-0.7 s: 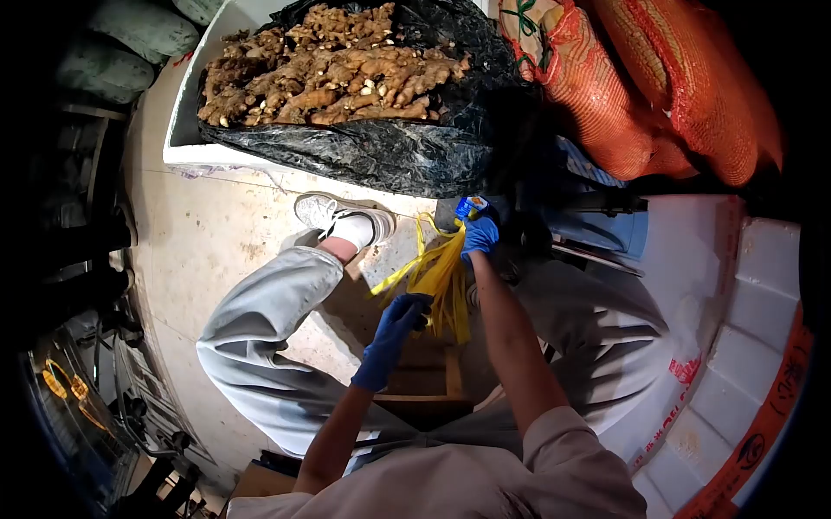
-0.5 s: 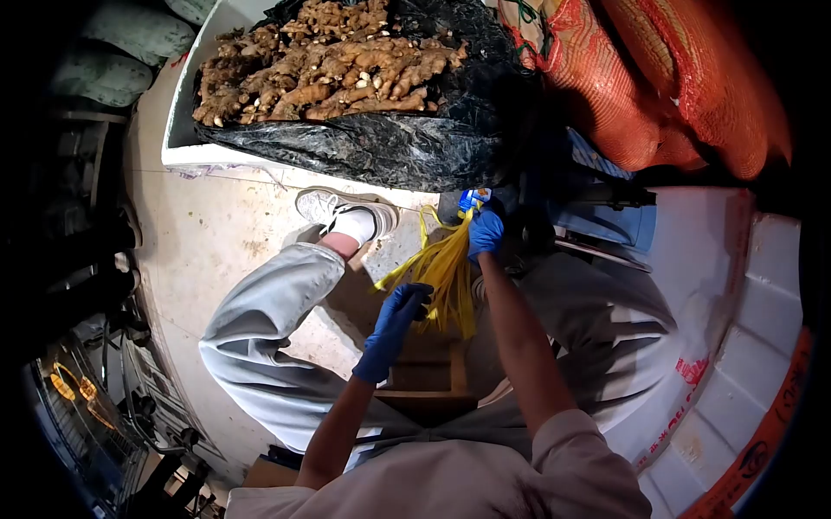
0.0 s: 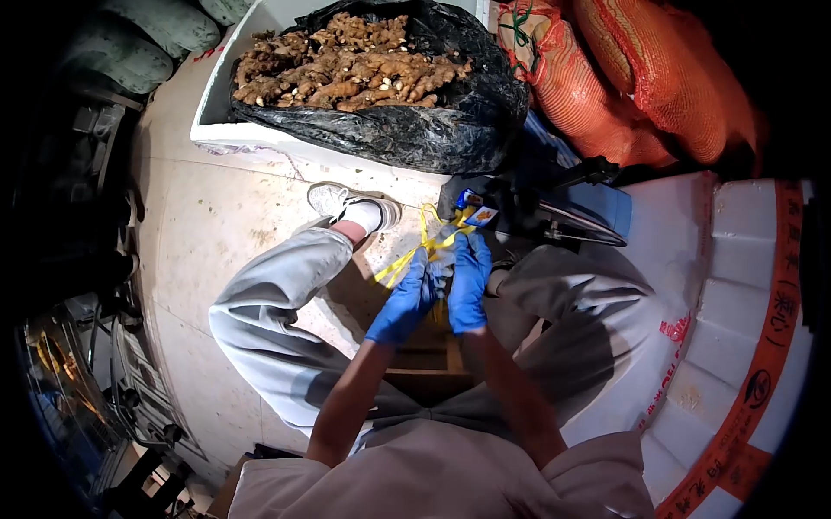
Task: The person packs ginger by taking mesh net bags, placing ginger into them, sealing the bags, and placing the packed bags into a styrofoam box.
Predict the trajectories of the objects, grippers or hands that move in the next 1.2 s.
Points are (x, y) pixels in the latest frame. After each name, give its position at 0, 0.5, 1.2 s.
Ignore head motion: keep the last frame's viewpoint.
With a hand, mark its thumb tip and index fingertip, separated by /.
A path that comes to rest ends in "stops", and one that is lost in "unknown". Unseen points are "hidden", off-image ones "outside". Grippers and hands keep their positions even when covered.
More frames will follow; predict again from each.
bundle of yellow mesh bags: (439, 249) (418, 281) (418, 281)
single yellow mesh bag: hidden (321, 287) (344, 338)
left hand: (424, 262)/(444, 260) (322, 278)/(341, 271) (334, 349)/(324, 317)
right hand: (461, 240)/(461, 232) (452, 287)/(446, 288) (352, 345)/(355, 330)

